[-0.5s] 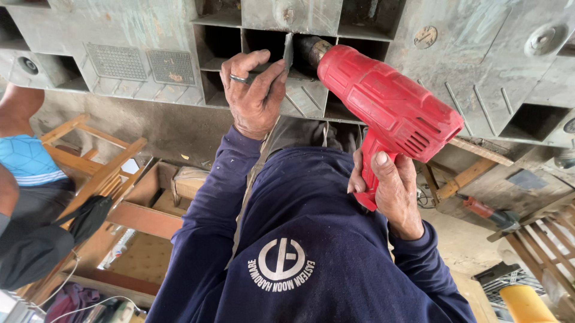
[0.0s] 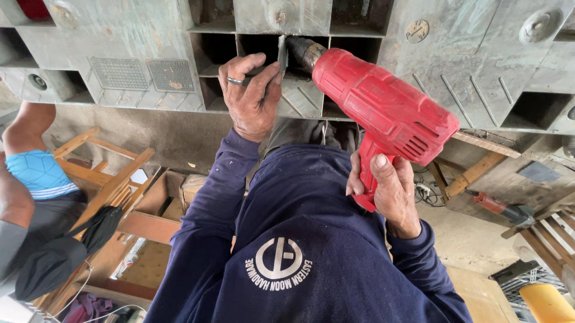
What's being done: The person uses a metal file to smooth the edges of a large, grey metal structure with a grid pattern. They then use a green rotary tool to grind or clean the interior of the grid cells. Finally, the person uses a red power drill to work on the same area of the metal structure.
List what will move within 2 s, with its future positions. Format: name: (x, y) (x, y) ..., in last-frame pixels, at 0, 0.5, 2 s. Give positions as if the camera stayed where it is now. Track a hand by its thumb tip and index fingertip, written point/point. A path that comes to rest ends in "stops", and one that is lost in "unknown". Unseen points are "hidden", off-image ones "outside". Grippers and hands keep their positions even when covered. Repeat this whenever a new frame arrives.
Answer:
red heat gun: (384, 102) (381, 103) (392, 91)
right hand: (382, 158)/(362, 140) (383, 157)/(361, 140) (404, 138)/(380, 121)

